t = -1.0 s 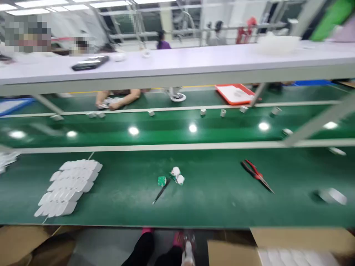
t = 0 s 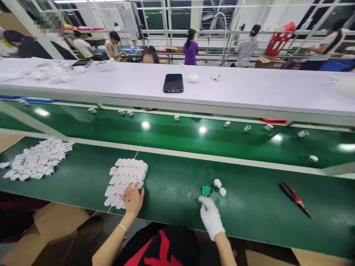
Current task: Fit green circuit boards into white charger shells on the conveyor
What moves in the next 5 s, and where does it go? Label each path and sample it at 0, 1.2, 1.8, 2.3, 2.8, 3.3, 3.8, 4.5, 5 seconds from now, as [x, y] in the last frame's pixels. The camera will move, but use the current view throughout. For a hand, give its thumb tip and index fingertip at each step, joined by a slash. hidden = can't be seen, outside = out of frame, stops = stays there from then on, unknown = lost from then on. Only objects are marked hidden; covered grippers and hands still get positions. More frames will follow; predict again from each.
white charger shell: hidden [156, 192] [155, 192] [136, 188] [133, 188] [140, 188] [138, 193] [155, 175] [187, 138]
green circuit board with white pad: [206, 191] [184, 193] [183, 194] [156, 196] [150, 191] [152, 192] [142, 193] [159, 176] [188, 139]
left hand: [141, 187]/[138, 182] [164, 198]/[166, 186] [166, 199]/[168, 185] [158, 195]/[164, 178] [154, 200]/[164, 182] [155, 198]/[164, 184] [156, 207]/[162, 187] [159, 190]/[159, 170] [147, 180]/[146, 179]
right hand: [201, 202]/[198, 194] [183, 193]/[188, 187] [182, 198]/[184, 192] [162, 202]/[163, 186] [160, 197]/[159, 187] [161, 199]/[158, 190] [155, 188]/[159, 177] [162, 184]/[166, 175] [192, 145]/[195, 142]

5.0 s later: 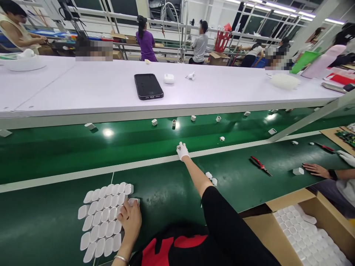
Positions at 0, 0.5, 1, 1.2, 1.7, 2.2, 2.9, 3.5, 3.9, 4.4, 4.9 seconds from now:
white charger shell: [179, 148] [168, 160] stops
green circuit board with white pad: [179, 147] [168, 159] stops
white charger shell: [134, 202] [155, 203] [156, 205] [158, 204] [156, 209] [158, 215] [157, 220] [155, 218] [155, 220] [184, 145] [179, 151]
green circuit board with white pad: hidden [210, 182] [186, 207] [186, 205] [182, 211] [158, 232] [155, 233] [153, 222] [154, 222] [182, 144] [178, 151]
green circuit board with white pad: [222, 139] [222, 139] [222, 139] [222, 139] [222, 139] [222, 139] [222, 139] [222, 139] [222, 139] [222, 139] [198, 168]
left hand: [138, 205]/[136, 203] [159, 204]/[154, 196] [159, 207]/[157, 195] [160, 207]/[158, 195] [162, 208]/[159, 198] [162, 211]/[161, 195] [164, 211]/[163, 197] [163, 209]/[162, 197] [163, 210]/[161, 197] [94, 206]/[86, 206] [74, 217]/[61, 218]
right hand: [178, 149]/[180, 144] [208, 181]/[210, 180] [191, 209]/[188, 198] [189, 205]/[188, 194] [185, 203]/[188, 196] [168, 216]/[171, 208] [167, 216]/[162, 210] [165, 223]/[165, 202] [160, 223]/[159, 201] [187, 148]/[188, 146] unknown

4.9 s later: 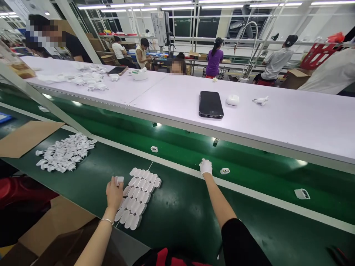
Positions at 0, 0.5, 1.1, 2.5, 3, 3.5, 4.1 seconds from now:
white charger shell: [119, 180] [173, 210] [176, 218] [175, 222] [150, 233] [116, 248] [145, 229]
green circuit board with white pad: [223, 214] [192, 225] outside outside outside hidden hidden
left hand: [122, 181]/[117, 176] [174, 215]/[176, 205] [176, 218]/[179, 212] [174, 218]/[176, 218] unknown

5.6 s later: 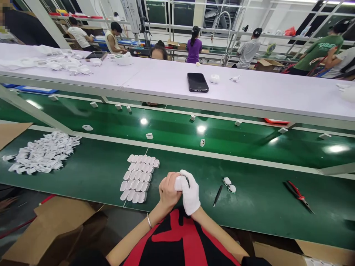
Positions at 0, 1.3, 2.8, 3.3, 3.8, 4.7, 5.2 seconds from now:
white charger shell: [180, 183] [175, 188] [177, 186] [177, 192] [180, 190] stops
green circuit board with white pad: [186, 181] [179, 186] [178, 186] [177, 193] [180, 190] stops
black tweezers: [218, 194] [218, 194] [218, 194] [218, 194] [218, 194] [197, 181] [199, 182]
left hand: [181, 181]/[181, 176] [178, 189]/[180, 183] [183, 192]/[183, 187] unknown
right hand: [184, 178]/[181, 172] [179, 194]/[175, 185] [187, 192]/[182, 184] [180, 195]/[174, 191] [186, 190]/[187, 178] [197, 176]/[198, 178] [199, 176]/[199, 178]

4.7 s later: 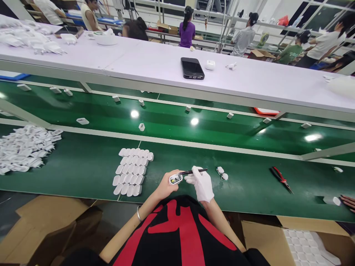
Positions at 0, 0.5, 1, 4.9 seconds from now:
white charger shell: [175, 180] [177, 182] [177, 184] [151, 128]
green circuit board with white pad: [175, 180] [177, 182] [177, 184] [151, 127]

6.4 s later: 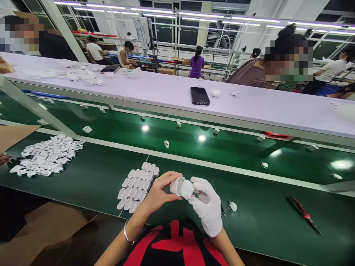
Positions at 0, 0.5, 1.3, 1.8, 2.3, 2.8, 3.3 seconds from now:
white charger shell: [177, 186] [177, 192] [179, 190] [183, 194] [181, 193] [181, 200] [181, 199]
green circuit board with white pad: [187, 189] [188, 196] [193, 188] [192, 194] [197, 193] [193, 202] [189, 201]
left hand: [181, 198]/[182, 176] [181, 202]/[184, 182] [183, 196]/[185, 180] [189, 205]/[189, 184] [187, 203]/[186, 184] [186, 210]/[190, 190] [186, 209]/[188, 188]
right hand: [189, 196]/[192, 186] [193, 202]/[193, 194] [188, 196]/[195, 180] [194, 200]/[191, 186] [195, 204]/[200, 186] [199, 207]/[193, 193] [196, 212]/[199, 183]

